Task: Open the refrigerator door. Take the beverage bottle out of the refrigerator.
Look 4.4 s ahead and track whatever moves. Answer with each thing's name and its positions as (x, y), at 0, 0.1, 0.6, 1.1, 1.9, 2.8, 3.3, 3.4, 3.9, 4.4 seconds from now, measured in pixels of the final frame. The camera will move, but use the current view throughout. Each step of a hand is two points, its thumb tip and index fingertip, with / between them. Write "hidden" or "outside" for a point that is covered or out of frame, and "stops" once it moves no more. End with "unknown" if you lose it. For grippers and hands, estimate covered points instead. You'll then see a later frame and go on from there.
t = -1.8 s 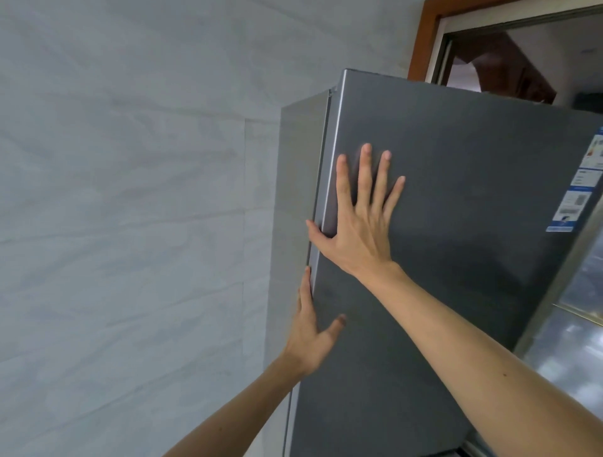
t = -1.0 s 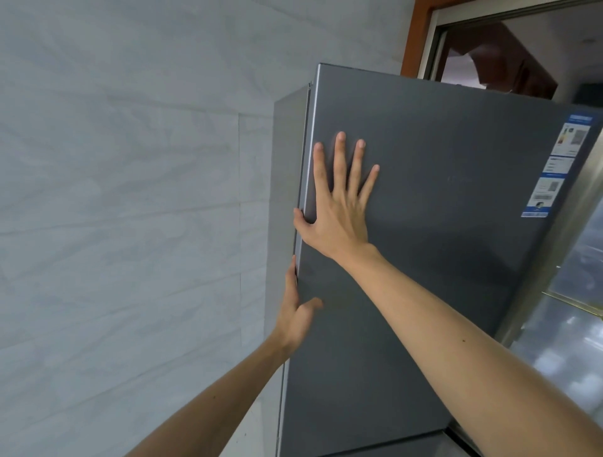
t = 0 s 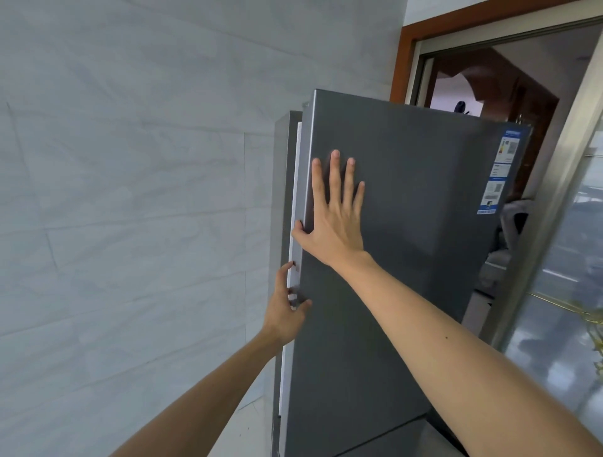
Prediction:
grey refrigerator door: (391, 269) (399, 271) (429, 308) (451, 334) (557, 365) (589, 345) (601, 341) stops
left hand: (308, 304)/(295, 265) (315, 312)/(300, 268) (395, 377)/(351, 321) (450, 428)/(419, 366) outside outside outside (584, 416)/(551, 331) (373, 350)/(355, 290) (330, 304)/(315, 261)
right hand: (298, 223)/(321, 162) (304, 227)/(331, 164) (375, 262)/(428, 184) (488, 300)/(582, 219) outside outside outside outside (455, 360)/(467, 301) (383, 303)/(397, 262)

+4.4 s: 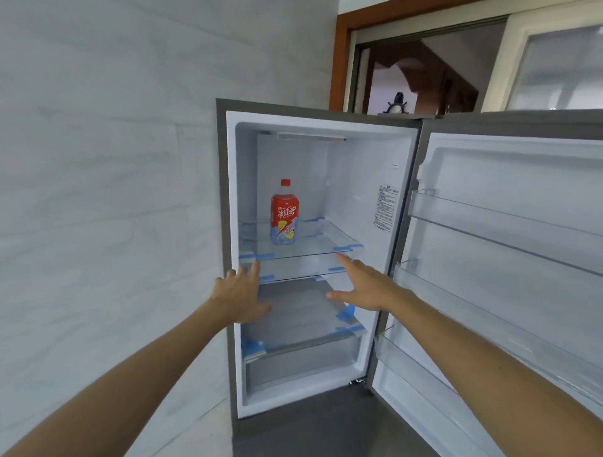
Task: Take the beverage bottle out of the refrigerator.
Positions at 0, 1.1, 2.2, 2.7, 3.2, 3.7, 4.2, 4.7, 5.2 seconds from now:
red-labelled iced tea bottle: (285, 216) (285, 216) (286, 212) (287, 199) (292, 206) (303, 221) (327, 228) (371, 258) (425, 326)
red bottle cap: (285, 183) (285, 183) (284, 180) (287, 162) (294, 166) (306, 174) (334, 178) (383, 193) (454, 236)
left hand: (274, 300)/(257, 258) (289, 250)/(275, 225) (270, 211)/(276, 225) (257, 208)/(274, 221) (259, 214)/(277, 229) (265, 227)/(282, 243) (285, 235)/(304, 253) (314, 265)/(338, 285) (333, 320)/(368, 347)
right hand: (326, 294)/(338, 251) (298, 219)/(306, 196) (283, 209)/(284, 187) (286, 194)/(287, 172) (289, 200)/(293, 175) (296, 211)/(305, 183) (320, 219)/(333, 191) (366, 246)/(381, 209) (427, 319)/(445, 257)

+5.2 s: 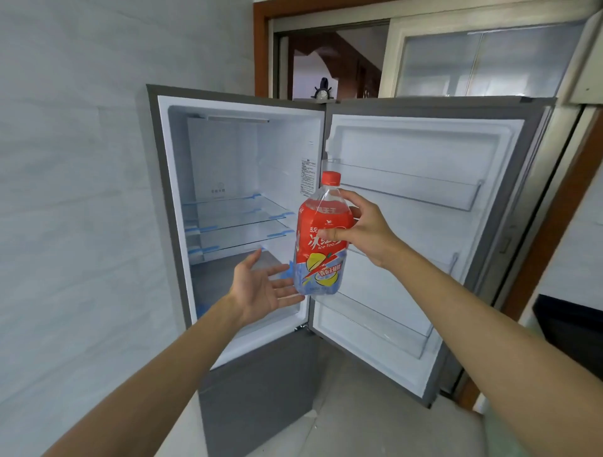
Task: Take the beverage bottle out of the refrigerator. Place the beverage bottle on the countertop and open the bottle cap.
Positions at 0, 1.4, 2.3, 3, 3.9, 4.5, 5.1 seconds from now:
red-labelled iced tea bottle: (322, 240) (518, 395) hidden hidden hidden hidden hidden
red bottle cap: (331, 178) (579, 288) hidden hidden hidden hidden hidden
left hand: (265, 249)/(292, 268) (424, 339)/(458, 389) unknown
right hand: (318, 230)/(329, 194) (507, 384)/(565, 316) unknown

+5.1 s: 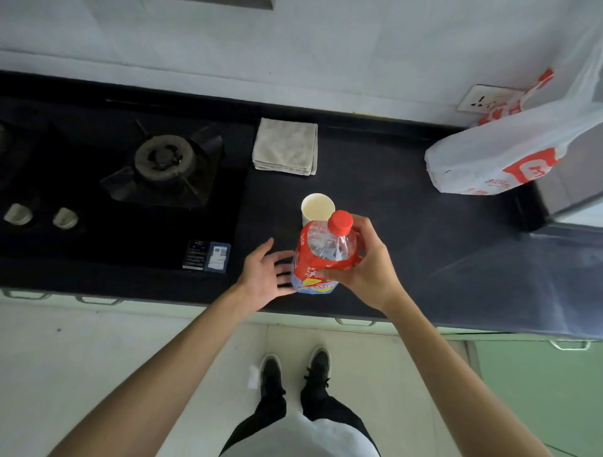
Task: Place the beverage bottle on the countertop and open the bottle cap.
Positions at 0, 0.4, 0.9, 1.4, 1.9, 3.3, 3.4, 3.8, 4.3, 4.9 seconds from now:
red bottle cap: (340, 222) (339, 224) (333, 236) (336, 236) (339, 236) hidden hidden (341, 232) (339, 239) (342, 232)
left hand: (276, 241)/(299, 257) (281, 251)/(292, 255) (313, 292)/(307, 255) (337, 281)/(325, 227) (342, 276)/(339, 236) (340, 275)/(334, 230) (339, 275)/(333, 232) (338, 275)/(336, 229) (338, 275)/(331, 235) (339, 274)/(340, 227)
right hand: (315, 270)/(337, 221) (317, 267)/(339, 223) (311, 273)/(333, 230) (318, 277)/(327, 226) (318, 227)/(357, 247) (320, 242)/(317, 222) (330, 247)/(315, 225) (313, 241)/(339, 222) (321, 250)/(320, 235) (327, 244)/(333, 225)

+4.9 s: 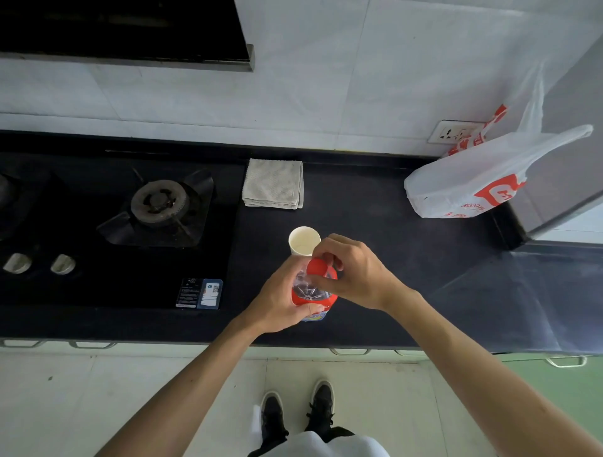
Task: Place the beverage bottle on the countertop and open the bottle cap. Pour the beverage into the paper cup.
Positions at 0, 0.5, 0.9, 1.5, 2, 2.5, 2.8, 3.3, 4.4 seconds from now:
red-labelled iced tea bottle: (314, 290) (315, 290) (314, 289) (315, 287) (316, 287) (315, 284) (315, 284) (314, 284) (321, 208)
red bottle cap: (318, 267) (340, 257) (367, 288) (370, 296) stops
white paper cup: (304, 242) (304, 242) (304, 242) (304, 242) (304, 242) (304, 242) (303, 236) (317, 234) (399, 158)
left hand: (325, 305)/(322, 259) (322, 307)/(319, 261) (322, 308)/(319, 261) (323, 306)/(319, 258) (327, 307)/(318, 259) (329, 306)/(317, 258) (328, 305)/(318, 257) (328, 305)/(315, 257) (335, 220)/(316, 167)
right hand: (310, 277)/(314, 258) (333, 270)/(336, 253) (366, 296)/(369, 292) (371, 308)/(372, 289) (333, 275)/(342, 237) (298, 261)/(307, 223) (296, 256)/(302, 229) (311, 253)/(316, 226) (386, 173)/(397, 142)

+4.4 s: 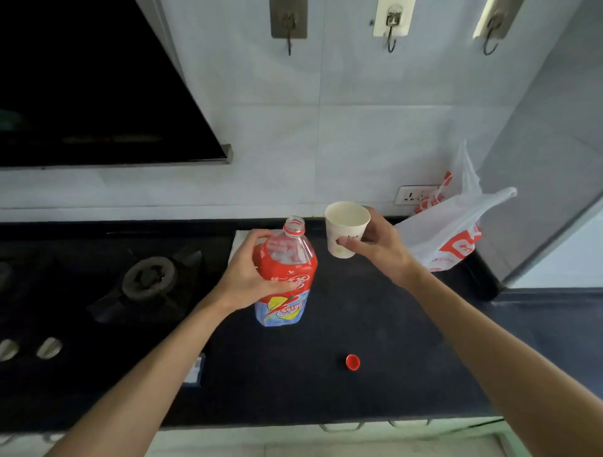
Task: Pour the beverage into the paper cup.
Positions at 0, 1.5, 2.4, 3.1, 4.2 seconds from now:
red-labelled iced tea bottle: (285, 277) (221, 66) (199, 41) (199, 26) (202, 46)
white paper cup: (346, 229) (379, 59) (365, 63) (357, 71) (356, 94)
left hand: (297, 287)/(278, 241) (261, 63)/outside (249, 53)/outside (250, 54)/(275, 2) (249, 69)/(274, 20)
right hand: (339, 242)/(346, 214) (372, 74)/(373, 37) (357, 76)/(359, 44) (350, 84)/(353, 48) (349, 105)/(351, 75)

